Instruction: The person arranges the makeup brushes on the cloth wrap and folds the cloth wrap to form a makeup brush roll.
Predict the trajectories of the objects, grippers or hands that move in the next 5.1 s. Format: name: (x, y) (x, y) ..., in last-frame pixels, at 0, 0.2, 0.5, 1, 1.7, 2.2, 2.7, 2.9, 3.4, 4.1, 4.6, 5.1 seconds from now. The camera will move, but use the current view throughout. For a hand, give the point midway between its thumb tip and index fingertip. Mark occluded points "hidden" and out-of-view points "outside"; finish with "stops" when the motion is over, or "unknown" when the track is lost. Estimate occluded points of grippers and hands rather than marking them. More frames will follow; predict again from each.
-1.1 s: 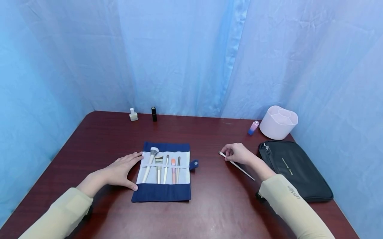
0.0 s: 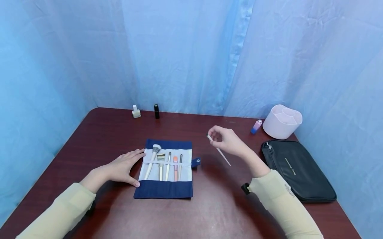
navy cloth brush wrap: (165, 169) (165, 169) (165, 169) (165, 169) (165, 169) (165, 169) (165, 169) (165, 169) (165, 169) (170, 170) (178, 172) (184, 168)
slim white makeup brush: (219, 151) (210, 146) (198, 139) (190, 138) (188, 153) (185, 162) (183, 168) (184, 168) (195, 150) stops
right hand: (212, 139) (207, 133) (200, 124) (194, 125) (193, 136) (191, 148) (190, 156) (189, 157) (201, 142) (206, 154) (203, 171) (207, 168)

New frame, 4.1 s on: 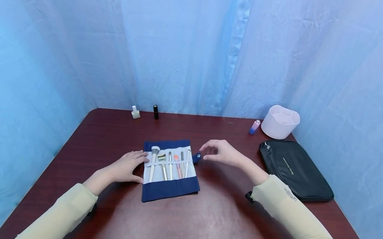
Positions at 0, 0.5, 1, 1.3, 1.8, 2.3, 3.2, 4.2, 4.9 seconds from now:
navy cloth brush wrap: (169, 170) (177, 172) (183, 168) (185, 166) (184, 166) (185, 165) (188, 166) (188, 166) (188, 160)
left hand: (152, 170) (160, 177) (163, 181) (164, 184) (166, 155) (166, 158) (167, 171) (166, 182) (166, 169)
right hand: (204, 154) (202, 171) (206, 167) (205, 166) (208, 166) (208, 171) (210, 163) (216, 183) (215, 167)

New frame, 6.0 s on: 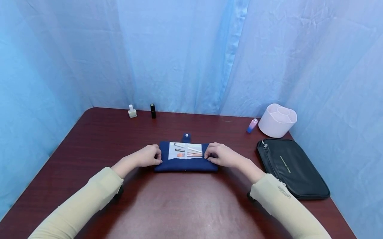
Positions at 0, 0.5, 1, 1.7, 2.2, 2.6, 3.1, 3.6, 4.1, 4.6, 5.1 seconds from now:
left hand: (163, 161) (170, 162) (167, 164) (167, 148) (168, 145) (170, 144) (178, 151) stops
right hand: (209, 159) (209, 167) (212, 165) (209, 147) (208, 146) (208, 146) (209, 146) (194, 142) (191, 143) (189, 148) (189, 147)

